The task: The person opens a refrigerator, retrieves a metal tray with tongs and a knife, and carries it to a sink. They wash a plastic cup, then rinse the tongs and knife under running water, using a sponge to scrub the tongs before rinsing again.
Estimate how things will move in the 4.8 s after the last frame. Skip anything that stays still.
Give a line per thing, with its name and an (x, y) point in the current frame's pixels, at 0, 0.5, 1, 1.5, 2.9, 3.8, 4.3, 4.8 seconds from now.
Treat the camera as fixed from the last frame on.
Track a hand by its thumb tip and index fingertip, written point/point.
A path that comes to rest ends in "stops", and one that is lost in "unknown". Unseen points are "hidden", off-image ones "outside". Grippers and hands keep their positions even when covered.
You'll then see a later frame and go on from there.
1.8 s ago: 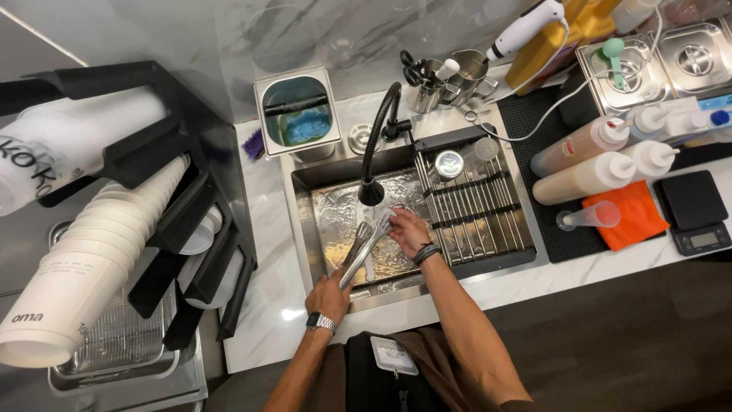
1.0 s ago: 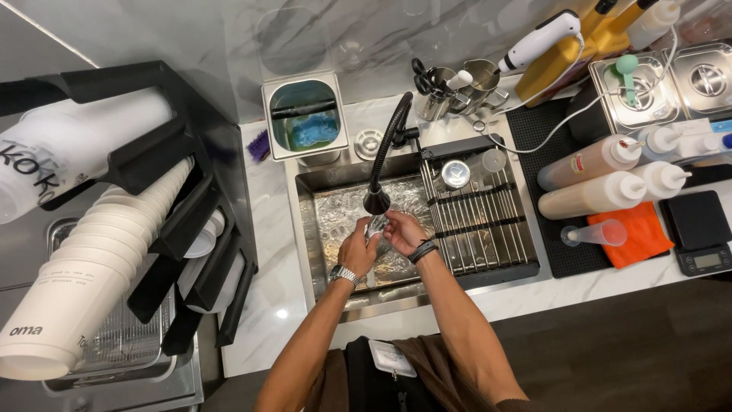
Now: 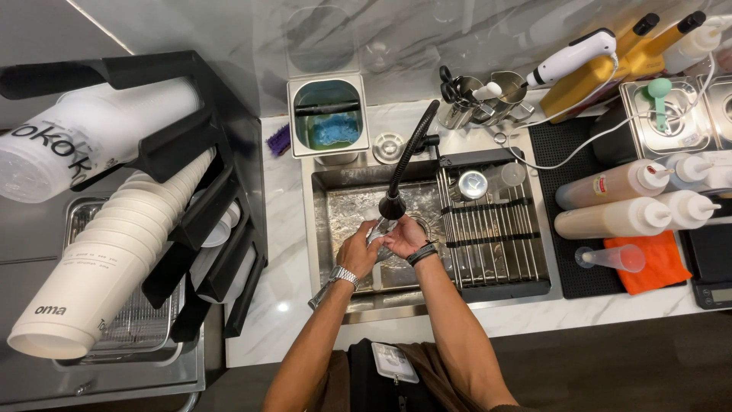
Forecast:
metal tongs: (357, 253) (352, 257) (350, 260) (352, 261) (353, 262) (384, 241) (385, 266) (383, 264)
left hand: (381, 238)/(376, 222) (381, 239)/(376, 222) (378, 238)/(373, 221) (381, 240)/(376, 221) (382, 241)/(377, 223) (395, 233)/(389, 218) (379, 221)/(383, 226) (386, 233)/(388, 238)
right hand: (388, 211)/(388, 216) (390, 216)/(393, 219) (391, 212)/(393, 216) (390, 212)/(390, 220) (405, 215)/(398, 214) (404, 218)/(403, 219) (416, 227)/(416, 226) (401, 220)/(395, 218)

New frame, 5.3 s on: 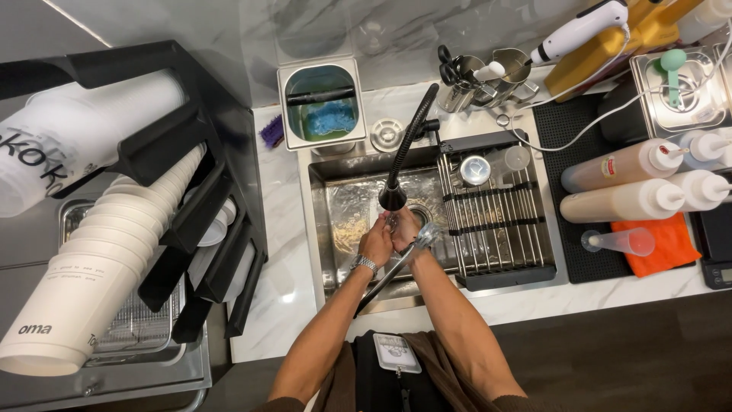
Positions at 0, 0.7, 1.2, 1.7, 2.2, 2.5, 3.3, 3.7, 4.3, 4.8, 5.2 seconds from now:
metal tongs: (392, 265) (395, 262) (396, 262) (397, 262) (393, 262) (393, 260) (392, 261) (390, 259) (386, 258) (384, 254) (388, 247)
left hand: (388, 227)/(388, 217) (388, 226)/(390, 223) (388, 226)/(387, 216) (387, 227)/(389, 221) (387, 228)/(389, 224) (386, 227)/(389, 227) (384, 227)/(386, 231) (382, 228)/(384, 232) (379, 227)/(381, 234) (379, 228)/(380, 237) (382, 218)/(382, 216)
right hand: (393, 201)/(390, 207) (389, 205)/(391, 207) (387, 210)/(388, 210) (387, 211)/(390, 209) (398, 204)/(392, 208) (394, 207)/(393, 207) (393, 205)/(393, 208) (393, 210)/(393, 210) (393, 212)/(395, 215) (400, 207)/(395, 205) (419, 213)/(409, 213)

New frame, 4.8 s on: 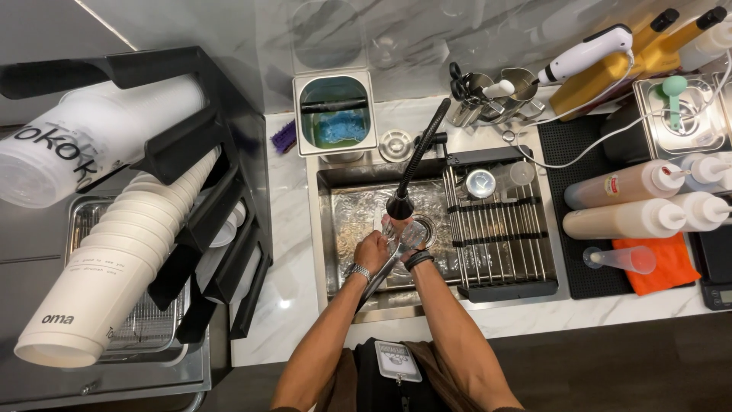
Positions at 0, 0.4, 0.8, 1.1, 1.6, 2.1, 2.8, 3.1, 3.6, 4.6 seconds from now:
metal tongs: (388, 262) (392, 255) (379, 267) (370, 263) (374, 264) (368, 252) (363, 234) (368, 236) (362, 240) (393, 254)
blue sponge: (341, 128) (341, 128) (341, 128) (341, 128) (341, 128) (341, 128) (320, 126) (327, 133) (344, 182) (409, 216)
left hand: (384, 236)/(385, 244) (388, 226)/(387, 223) (362, 236)/(356, 226) (360, 243)/(350, 228) (370, 262)/(362, 256) (359, 255)/(357, 251) (362, 251)/(358, 250) (368, 256)/(366, 264) (369, 250)/(370, 260) (392, 278)/(383, 290)
right hand: (404, 216)/(400, 214) (424, 223)/(414, 222) (427, 222)/(420, 231) (440, 163)/(438, 174) (411, 210)/(412, 211) (397, 257)/(399, 234) (323, 110)/(327, 110) (320, 116)/(323, 109) (353, 195)/(346, 175) (403, 203)/(405, 220)

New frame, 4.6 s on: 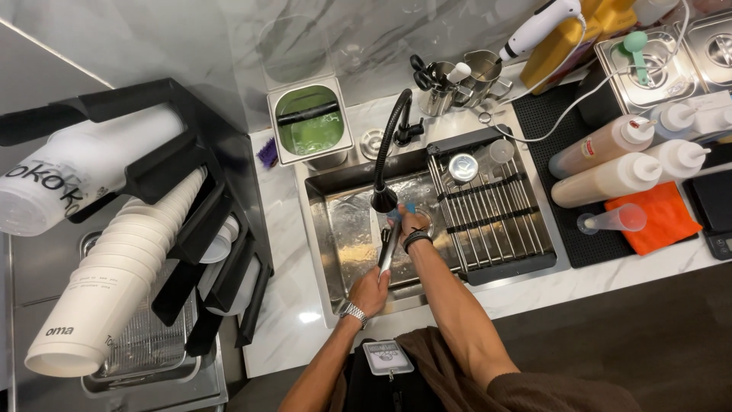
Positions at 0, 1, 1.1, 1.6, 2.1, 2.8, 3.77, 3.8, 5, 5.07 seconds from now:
blue sponge: (401, 212) (405, 211) (405, 208) (417, 222) (411, 227) (421, 220) (425, 218) (425, 217) (415, 220) (412, 223)
left hand: (389, 273)/(383, 286) (386, 278)/(379, 292) (383, 277)/(376, 291) (378, 278)/(372, 283) (375, 274)/(379, 266) (377, 285)/(382, 271) (387, 273)/(384, 245) (387, 271)/(380, 245) (376, 279)/(377, 281) (376, 280)/(376, 283)
right hand: (393, 200)/(399, 216) (399, 198)/(404, 208) (398, 202)/(401, 212) (421, 211)/(423, 221) (404, 222)/(416, 228) (413, 213)/(418, 232) (420, 216)/(424, 228) (420, 215)/(424, 227) (407, 215)/(411, 229) (405, 216)/(412, 226)

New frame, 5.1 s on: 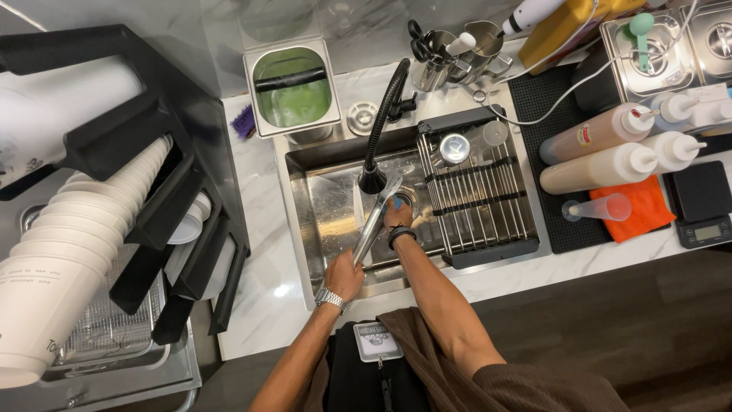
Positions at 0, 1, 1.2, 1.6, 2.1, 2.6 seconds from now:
metal tongs: (373, 225) (377, 218) (375, 208) (367, 213) (369, 228) (371, 232)
blue sponge: (397, 204) (402, 200) (369, 224) (392, 214) (370, 220) (390, 205)
left hand: (359, 264)/(359, 266) (370, 257)/(366, 257) (376, 239)/(367, 239) (364, 236)/(361, 244) (371, 245)/(371, 250) (366, 254)/(363, 263)
right hand: (390, 197)/(396, 207) (391, 193)/(394, 198) (376, 206)/(370, 215) (397, 199)/(388, 204) (367, 212)/(362, 211) (385, 189)/(389, 196)

